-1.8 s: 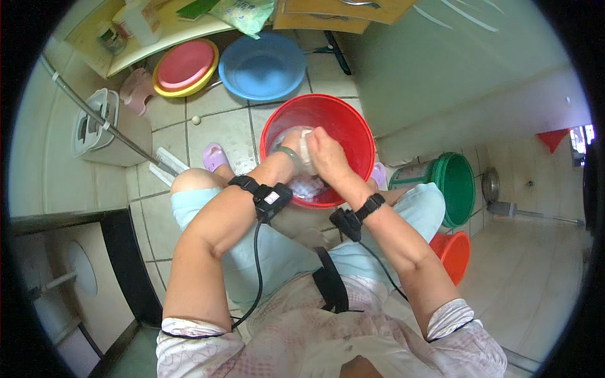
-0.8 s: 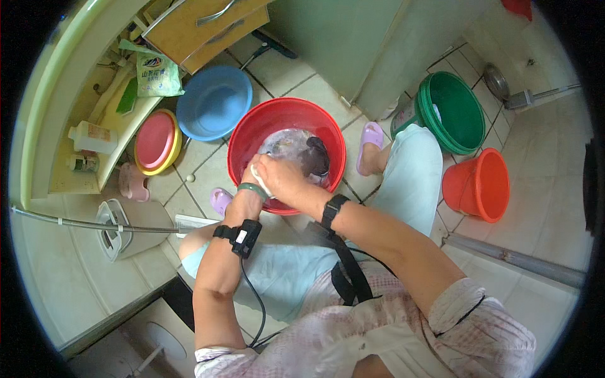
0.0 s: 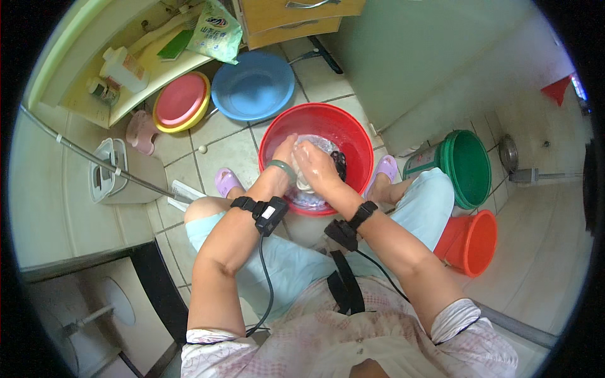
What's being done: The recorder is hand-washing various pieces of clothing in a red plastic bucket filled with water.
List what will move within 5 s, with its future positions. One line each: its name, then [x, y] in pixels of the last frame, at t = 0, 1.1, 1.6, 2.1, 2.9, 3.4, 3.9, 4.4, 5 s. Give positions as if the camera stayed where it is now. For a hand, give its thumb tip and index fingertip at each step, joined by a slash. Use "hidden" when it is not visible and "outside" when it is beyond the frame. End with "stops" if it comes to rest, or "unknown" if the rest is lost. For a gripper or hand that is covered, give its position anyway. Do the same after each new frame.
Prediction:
white garment: [301, 175] [298, 169] [319, 160] [340, 147] [322, 127] [310, 141] [317, 136] [333, 121] [331, 129]
left hand: [297, 136]/[307, 141] [299, 136]/[317, 146] [308, 137]/[320, 145] [291, 135]/[294, 128] [278, 109]/[276, 111] [297, 105]/[320, 108] [289, 93]/[299, 108] [273, 81]/[286, 86] [308, 86]/[326, 102]
right hand: [301, 148]/[304, 149] [297, 152]/[297, 155] [324, 140]/[330, 145] [376, 114]/[371, 107] [384, 93]/[380, 86] [343, 141]/[348, 124] [359, 117]/[355, 117] [387, 106]/[382, 108] [337, 119]/[329, 121]

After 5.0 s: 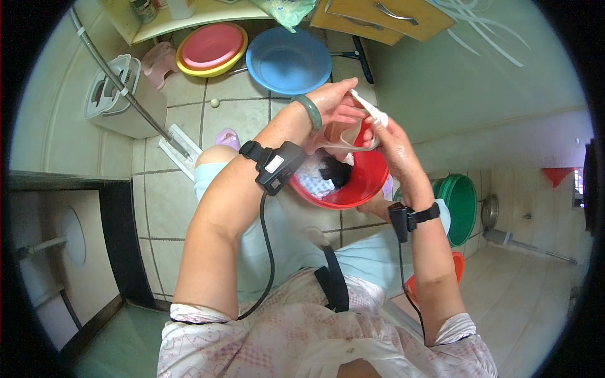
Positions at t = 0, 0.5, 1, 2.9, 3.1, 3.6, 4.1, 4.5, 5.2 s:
white garment: [364, 128] [390, 123] [379, 131] [309, 165] [316, 156] [332, 151] [337, 157] [328, 152] [333, 155]
left hand: [358, 81]/[365, 101] [346, 140]/[332, 136] [330, 104]/[332, 111] [316, 75]/[322, 79] [326, 90]/[332, 96] [326, 120]/[342, 132] [333, 130]/[344, 137] [356, 167]/[353, 164] [327, 131]/[339, 139]
right hand: [376, 121]/[366, 120] [464, 99]/[440, 83] [453, 116]/[438, 103] [311, 139]/[306, 137] [317, 137]/[313, 134] [338, 133]/[334, 140] [338, 135]/[340, 146] [343, 146]/[341, 144] [338, 139]/[343, 143]

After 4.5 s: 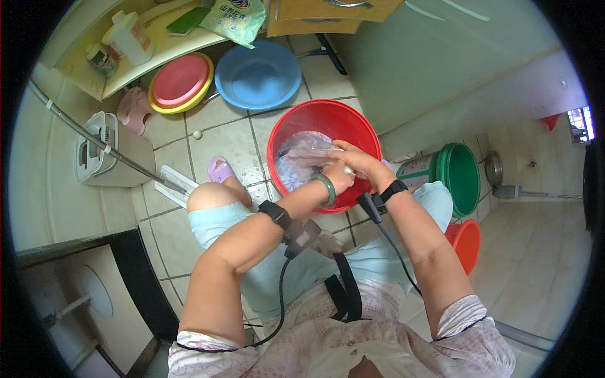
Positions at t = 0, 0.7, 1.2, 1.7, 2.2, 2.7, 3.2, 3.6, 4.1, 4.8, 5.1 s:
white garment: [317, 157] [323, 159] [327, 152] [347, 151] [321, 151] [323, 148] [337, 145] [317, 146] [321, 148] [325, 134] [343, 141]
left hand: [348, 165]/[345, 163] [312, 136]/[325, 141] [317, 127]/[327, 128] [309, 124]/[314, 127] [310, 130]/[322, 130] [311, 127]/[322, 128] [339, 123]/[345, 124] [314, 108]/[323, 118] [309, 119]/[322, 124] [294, 87]/[291, 94] [336, 130]/[330, 138]
right hand: [329, 149]/[328, 146] [323, 144]/[329, 145] [332, 141]/[334, 143] [354, 148]/[347, 135] [320, 133]/[325, 135] [328, 132]/[336, 125] [350, 130]/[344, 125] [326, 132]/[330, 122] [319, 130]/[321, 134] [358, 151]/[359, 131] [371, 120]/[366, 118]

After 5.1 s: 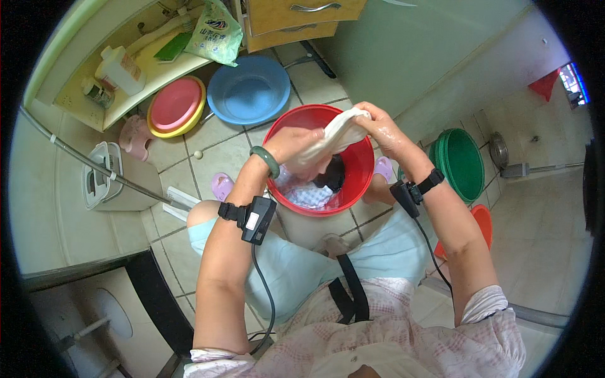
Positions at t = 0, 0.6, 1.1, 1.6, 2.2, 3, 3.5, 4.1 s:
white garment: [329, 142] [315, 139] [317, 145] [325, 144] [325, 134] [340, 134] [340, 143] [315, 182]
left hand: [320, 132]/[318, 141] [309, 133]/[314, 125] [312, 130]/[314, 129] [322, 128]/[325, 131] [212, 132]/[209, 129] [259, 143]/[250, 133] [297, 151]/[292, 136] [301, 150]/[313, 152]
right hand: [354, 117]/[349, 116] [330, 119]/[332, 104] [322, 126]/[323, 134] [340, 118]/[331, 123] [406, 101]/[398, 100] [396, 98]/[386, 100] [358, 113]/[349, 118] [306, 153]/[310, 156]

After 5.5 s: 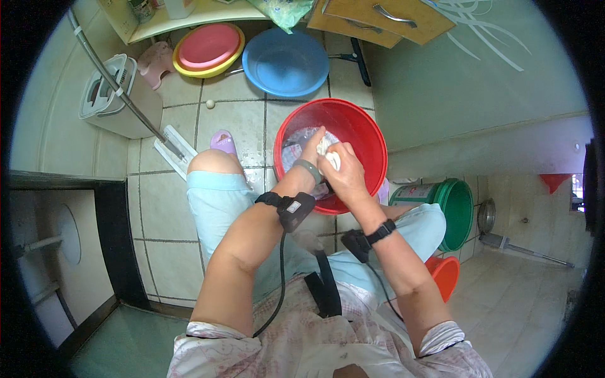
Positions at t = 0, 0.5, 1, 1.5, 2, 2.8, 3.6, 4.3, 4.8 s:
white garment: [329, 154] [336, 167] [355, 179] [369, 164] [339, 171] [304, 161] [325, 159] [339, 156] [341, 152]
left hand: [325, 130]/[337, 139] [329, 144]/[338, 150] [360, 148]/[367, 169] [363, 163]/[363, 169] [327, 146]/[342, 152] [307, 143]/[304, 146] [321, 147]/[331, 151] [330, 144]/[335, 158] [338, 146]/[350, 152]
right hand: [328, 157]/[334, 150] [334, 148]/[337, 148] [350, 175]/[356, 153] [373, 152]/[375, 144] [339, 146]/[343, 152] [308, 161]/[310, 158] [326, 156]/[328, 151] [351, 142]/[351, 137] [337, 157]/[340, 162]

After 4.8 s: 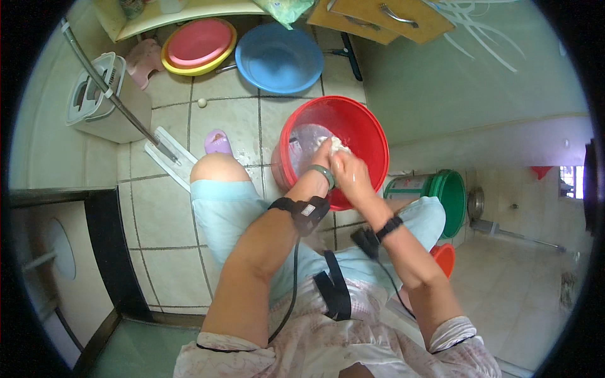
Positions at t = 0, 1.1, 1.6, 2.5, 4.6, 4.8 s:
white garment: [337, 148] [346, 164] [338, 171] [296, 150] [326, 166] [313, 174]
left hand: [332, 142]/[344, 148] [333, 139]/[338, 139] [329, 146]/[338, 152] [306, 141]/[302, 146] [312, 140]/[321, 144] [302, 140]/[311, 143]
right hand: [335, 155]/[337, 159] [357, 173]/[353, 163] [334, 149]/[336, 151] [305, 152]/[306, 145] [326, 150]/[322, 146] [312, 155]/[308, 150]

